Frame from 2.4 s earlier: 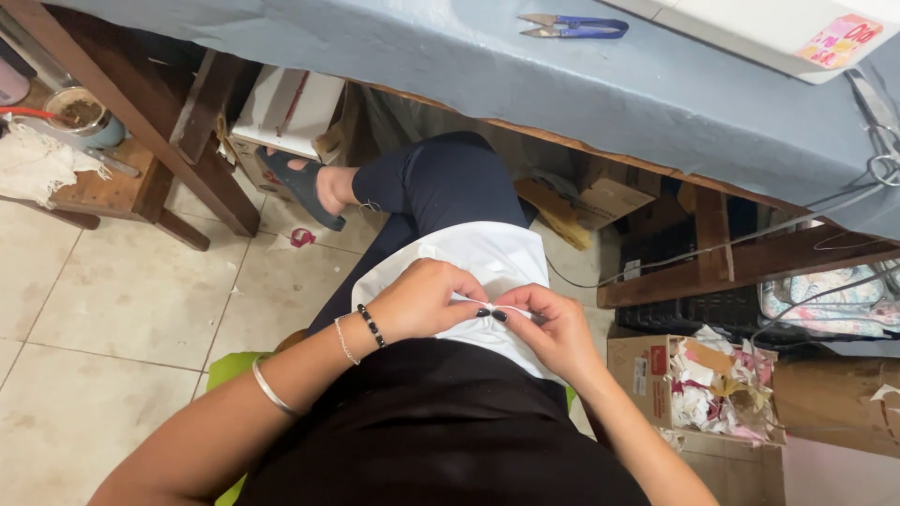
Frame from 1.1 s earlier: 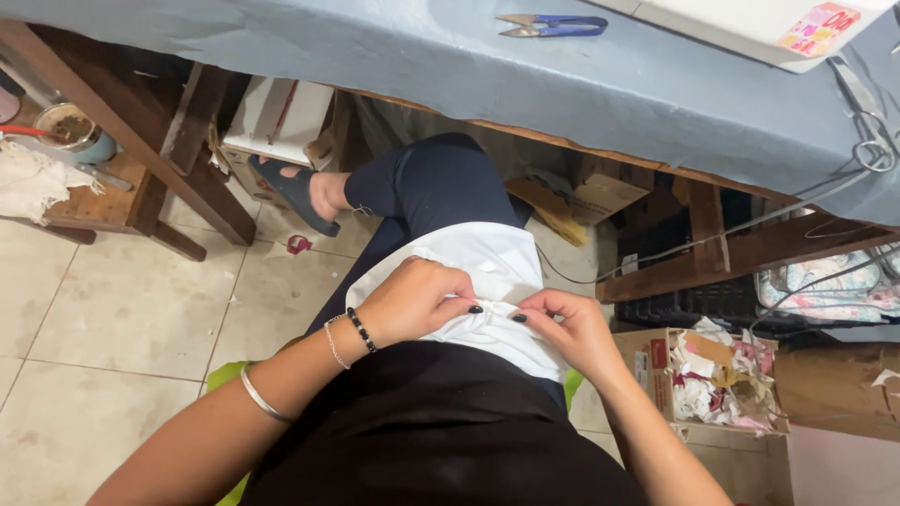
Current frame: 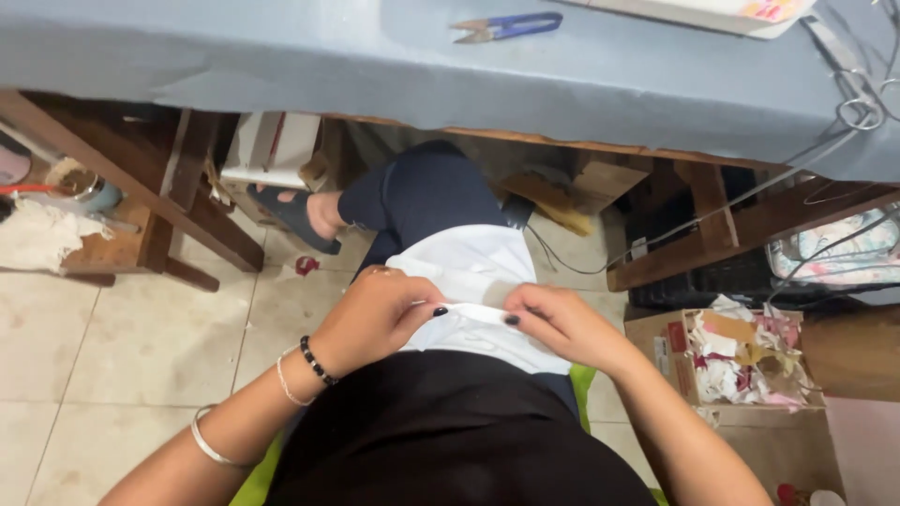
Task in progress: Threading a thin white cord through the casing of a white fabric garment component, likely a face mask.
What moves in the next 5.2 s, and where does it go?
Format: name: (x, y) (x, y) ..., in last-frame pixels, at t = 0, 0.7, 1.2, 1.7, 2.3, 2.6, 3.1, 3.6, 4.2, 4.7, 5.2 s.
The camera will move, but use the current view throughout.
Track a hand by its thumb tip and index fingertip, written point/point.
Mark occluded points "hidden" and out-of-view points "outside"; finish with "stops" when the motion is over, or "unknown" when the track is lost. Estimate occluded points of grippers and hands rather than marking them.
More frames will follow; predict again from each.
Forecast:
left hand: (433, 308)/(443, 312) (461, 307)/(465, 310) (468, 309)/(464, 318) (453, 307)/(458, 306) (478, 326)/(480, 288) (469, 315)/(474, 296) (473, 316)/(476, 310) (454, 309)/(449, 306) (445, 311)/(444, 311) (448, 309)/(438, 311) (438, 313)/(432, 313)
right hand: (511, 314)/(505, 315) (544, 318)/(532, 307) (486, 316)/(484, 308) (501, 320)/(500, 311) (487, 338)/(482, 315) (496, 327)/(494, 320) (492, 329)/(491, 308) (534, 320)/(529, 318) (514, 317)/(511, 314) (534, 315)/(530, 313) (551, 325)/(549, 325)

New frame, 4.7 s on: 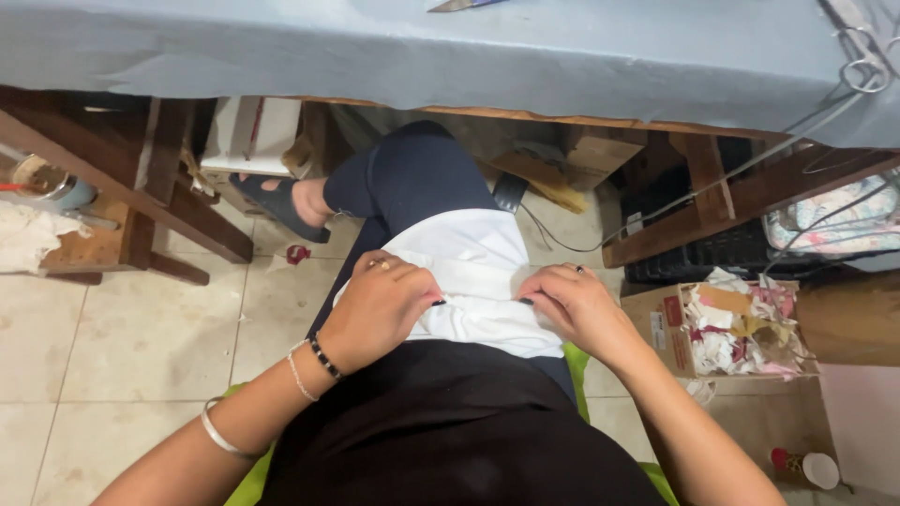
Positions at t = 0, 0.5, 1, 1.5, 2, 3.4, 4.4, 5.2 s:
white fabric piece with casing: (460, 280) (466, 282) (462, 281) (461, 281) (450, 281) (455, 284) (450, 288) (440, 280)
left hand: (438, 298)/(427, 299) (428, 301)/(421, 302) (429, 298)/(421, 299) (446, 298)/(436, 300) (447, 298)/(436, 298) (438, 289)/(432, 297) (452, 305)/(442, 310) (462, 306)/(461, 302)
right hand: (527, 300)/(522, 298) (544, 309)/(543, 310) (569, 297)/(566, 301) (542, 298)/(532, 288) (487, 305)/(488, 303) (551, 309)/(551, 304) (549, 314)/(541, 311) (481, 310)/(470, 298)

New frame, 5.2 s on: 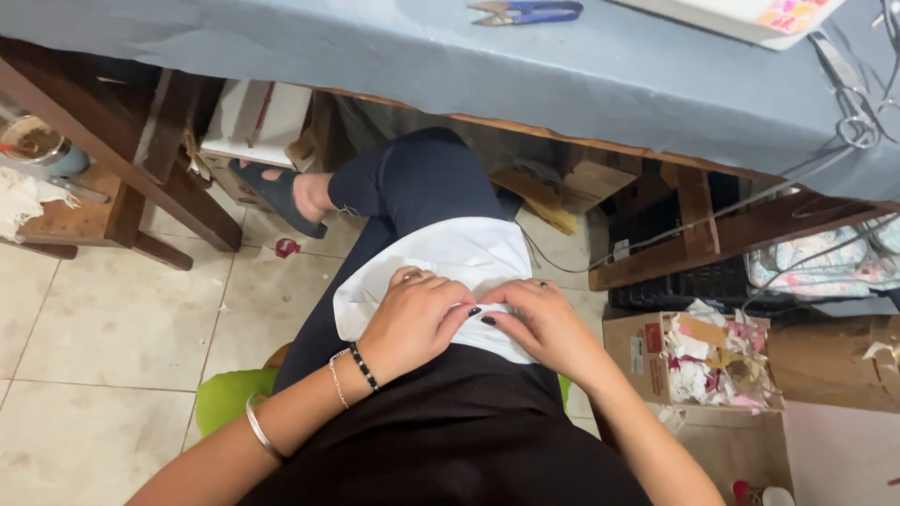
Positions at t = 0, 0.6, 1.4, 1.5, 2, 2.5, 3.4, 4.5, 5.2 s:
white fabric piece with casing: (450, 284) (447, 288) (451, 288) (452, 289) (453, 288) (456, 285) (458, 290) (469, 291) (460, 288)
left hand: (469, 312)/(468, 308) (465, 320)/(465, 314) (477, 339)/(479, 287) (461, 328)/(461, 306) (469, 310)/(466, 308) (467, 309)/(459, 312) (475, 318)/(465, 322) (446, 302)/(438, 307) (467, 316)/(468, 317)
right hand: (489, 317)/(479, 304) (490, 311)/(487, 301) (490, 324)/(481, 313) (498, 321)/(490, 312) (502, 322)/(503, 312) (527, 314)/(519, 308) (504, 340)/(508, 336) (584, 326)/(580, 324) (547, 324)/(538, 303)

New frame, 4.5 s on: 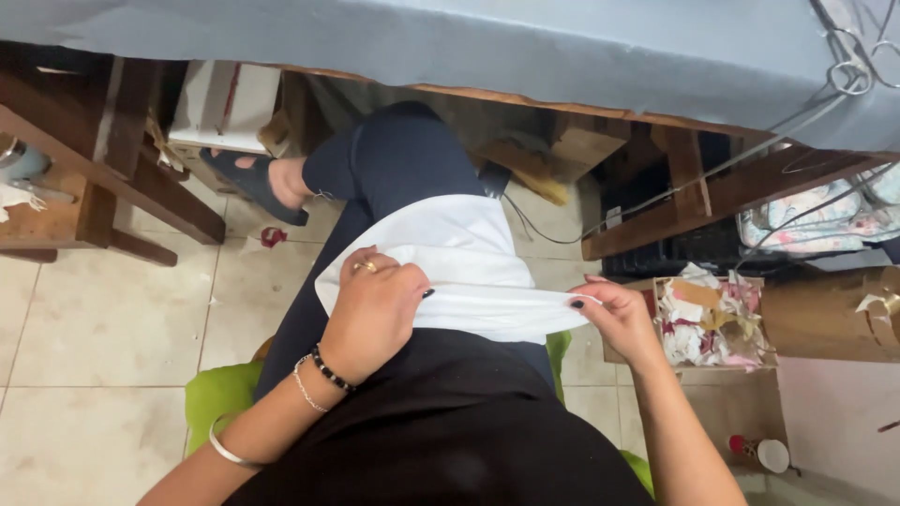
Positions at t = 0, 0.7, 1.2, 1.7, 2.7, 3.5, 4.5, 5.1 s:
white fabric piece with casing: (450, 273) (438, 270) (428, 271) (427, 272) (432, 271) (445, 272) (436, 269) (516, 291)
left hand: (425, 286)/(417, 291) (447, 299)/(449, 299) (457, 304)/(454, 301) (452, 304)/(457, 298) (439, 297)/(440, 292) (441, 290)/(435, 291) (464, 303)/(460, 299) (465, 254)/(459, 255)
right hand: (571, 301)/(568, 299) (529, 301)/(519, 281) (472, 310)/(469, 301) (480, 307)/(480, 298) (481, 307)/(476, 299) (533, 308)/(531, 302) (484, 323)/(477, 281) (651, 236)/(635, 235)

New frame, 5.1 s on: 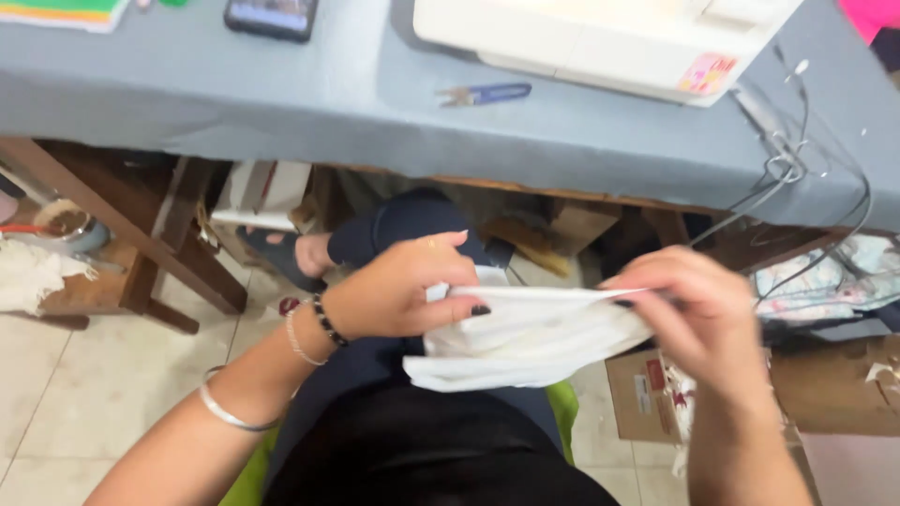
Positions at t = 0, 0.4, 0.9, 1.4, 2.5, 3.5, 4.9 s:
white fabric piece with casing: (517, 335) (475, 359) (461, 345) (458, 344) (459, 345) (465, 345) (475, 347)
left hand: (475, 303)/(469, 305) (453, 360)/(457, 355) (495, 358)/(498, 350) (486, 356)/(491, 358) (476, 356)/(483, 357) (478, 362)/(477, 369) (451, 352)/(447, 363)
right hand: (624, 288)/(612, 287) (555, 355)/(549, 350) (518, 362)/(520, 348) (516, 371)/(507, 358) (512, 360)/(509, 354) (522, 375)/(520, 360) (558, 368)/(557, 363)

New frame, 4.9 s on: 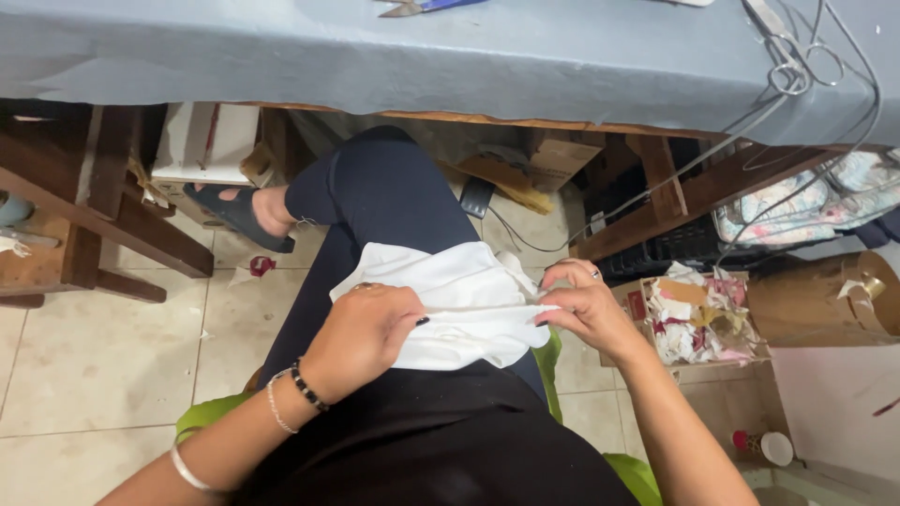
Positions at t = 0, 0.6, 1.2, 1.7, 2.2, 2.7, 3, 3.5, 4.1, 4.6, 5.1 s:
white fabric piece with casing: (447, 305) (444, 306) (431, 304) (433, 304) (431, 304) (431, 305) (433, 306) (445, 307) (429, 304) stops
left hand: (419, 315)/(415, 326) (433, 327)/(432, 335) (442, 338)/(450, 338) (433, 344)/(446, 338) (445, 348)/(451, 347) (452, 355)/(453, 307) (436, 335)/(441, 335) (430, 319)/(433, 322) (448, 325)/(448, 323) (443, 335)/(454, 323) (448, 330)/(461, 318)
right hand: (537, 318)/(536, 312) (522, 306)/(518, 292) (464, 348)/(460, 335) (475, 344)/(471, 335) (465, 361)/(464, 349) (462, 346)/(464, 335) (462, 341)/(465, 333) (521, 325)/(516, 318) (471, 332)/(465, 318) (483, 325)/(482, 319) (480, 344)/(472, 339)

